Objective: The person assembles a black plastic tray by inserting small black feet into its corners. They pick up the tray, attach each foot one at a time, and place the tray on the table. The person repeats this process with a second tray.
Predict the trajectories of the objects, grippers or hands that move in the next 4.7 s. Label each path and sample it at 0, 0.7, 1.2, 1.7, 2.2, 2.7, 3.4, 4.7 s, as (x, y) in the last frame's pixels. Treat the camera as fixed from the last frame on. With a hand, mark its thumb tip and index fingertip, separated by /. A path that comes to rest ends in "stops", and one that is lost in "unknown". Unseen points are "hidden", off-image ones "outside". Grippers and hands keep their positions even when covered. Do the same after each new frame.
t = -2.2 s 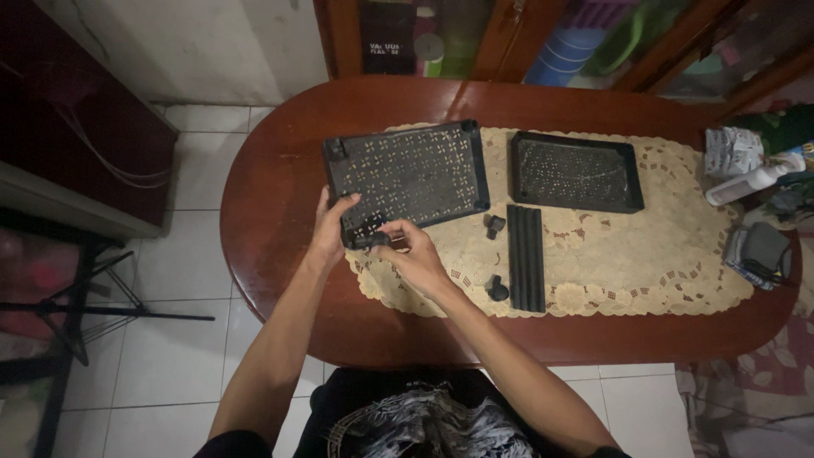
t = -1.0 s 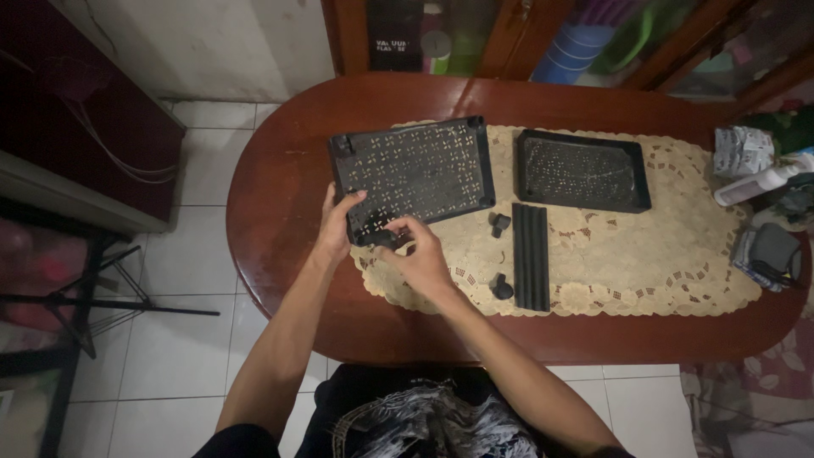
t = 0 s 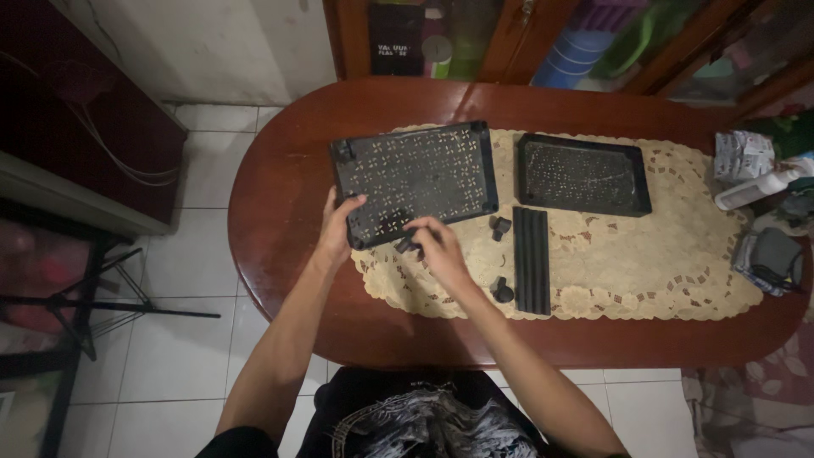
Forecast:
small black caster foot: (410, 242) (509, 251) (502, 259) stops
small black caster foot: (343, 150) (338, 142) (338, 148) (356, 146) (362, 147) (355, 161) (340, 164) hidden
left hand: (361, 198)/(354, 180) (358, 196)/(351, 181) (359, 197)/(351, 182) (367, 197)/(357, 184) (367, 196)/(357, 183) (355, 180)/(339, 159) (342, 185)/(327, 164) (345, 191)/(333, 166)
right hand: (422, 235)/(409, 231) (502, 254)/(516, 252) (503, 221)/(529, 211) (348, 147)/(368, 135) (350, 151)/(364, 143) (343, 154)/(364, 158) (341, 170)/(354, 170) (339, 175)/(352, 171)

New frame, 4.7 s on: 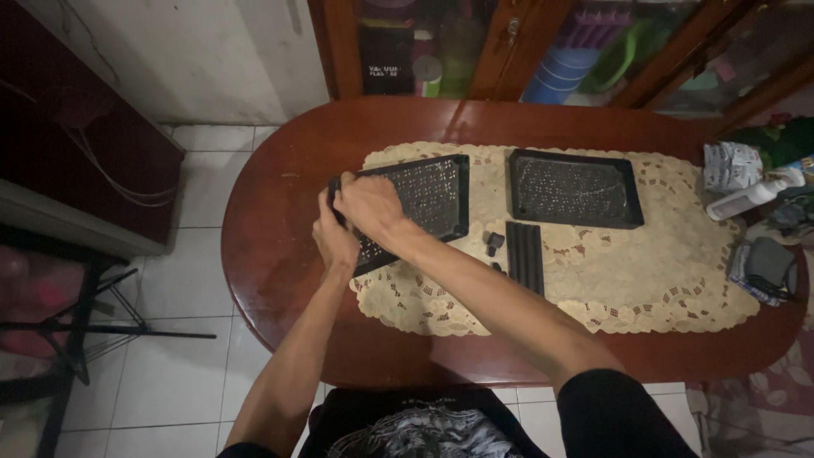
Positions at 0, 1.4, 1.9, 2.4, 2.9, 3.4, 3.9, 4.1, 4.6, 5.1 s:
black perforated plastic tray: (410, 206) (390, 203) (395, 196) (398, 198) (398, 198) (400, 202) (424, 183) (426, 203) (445, 199) (422, 221)
small black caster foot: hidden (412, 212) (415, 229) (394, 250) (392, 255) (395, 253) (467, 233) (472, 229) (473, 239) (481, 249)
left hand: (345, 209)/(333, 186) (351, 205)/(334, 193) (355, 211)/(345, 189) (360, 211)/(348, 187) (361, 211)/(348, 187) (362, 211)/(350, 186) (397, 238)/(401, 202) (393, 245)/(416, 222) (406, 272)/(368, 198) (387, 227)/(404, 235)
right hand: (339, 194)/(352, 190) (415, 222)/(410, 213) (410, 236)/(410, 219) (390, 262)/(394, 241) (390, 268)/(393, 247) (389, 261)/(393, 245) (482, 196)/(454, 220) (477, 193)/(455, 202) (470, 215)/(463, 218) (469, 228)/(457, 232)

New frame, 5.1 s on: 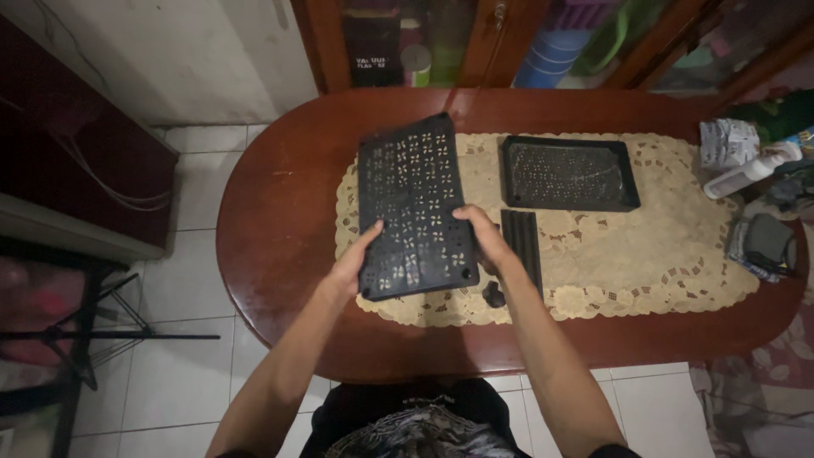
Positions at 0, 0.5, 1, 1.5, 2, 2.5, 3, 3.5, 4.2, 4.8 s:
black perforated plastic tray: (413, 207) (394, 175) (392, 176) (385, 177) (391, 172) (389, 178) (385, 171) (374, 167) (379, 171) (390, 172)
small black caster foot: (473, 235) (481, 243) (453, 231) (414, 248) (398, 265) (402, 273) (397, 266) hidden hidden (402, 266)
left hand: (377, 214)/(395, 222) (373, 208)/(371, 200) (370, 197)/(373, 190) (370, 196)/(370, 186) (379, 200)/(376, 191) (379, 202)/(376, 196) (379, 202)/(378, 195) (377, 200)/(377, 193) (385, 203)/(382, 197) (389, 206)/(389, 198)
right hand: (461, 214)/(450, 218) (486, 234)/(482, 230) (460, 224)/(455, 218) (409, 256)/(408, 234) (389, 278)/(396, 252) (389, 274)/(406, 261) (389, 269)/(407, 263) (394, 255)/(408, 260) (402, 250)/(411, 270) (392, 280)/(407, 251)

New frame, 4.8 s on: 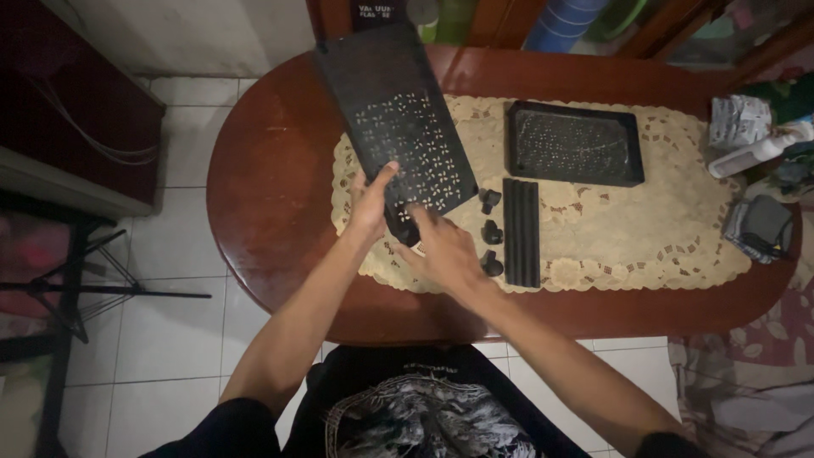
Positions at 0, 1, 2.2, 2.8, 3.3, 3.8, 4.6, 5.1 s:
black perforated plastic tray: (397, 134) (380, 136) (387, 142) (399, 146) (411, 160) (412, 194) stops
small black caster foot: (491, 233) (491, 233) (491, 233) (491, 233) (491, 233) (491, 233) (497, 226) (501, 215)
small black caster foot: (408, 234) hidden (402, 250) (403, 248) (383, 248) hidden hidden hidden
left hand: (395, 171)/(394, 162) (388, 176)/(383, 166) (388, 175)/(384, 166) (387, 174)/(387, 166) (384, 181)/(378, 177) (385, 193)/(379, 201) (384, 198)/(381, 209) (387, 196)/(388, 208)
right hand: (398, 248)/(414, 219) (406, 221)/(416, 250) (401, 234)/(402, 260) (481, 193)/(444, 205) (472, 191)/(463, 195) (465, 215)/(458, 222) (491, 241)/(507, 224) (491, 221)/(496, 214)

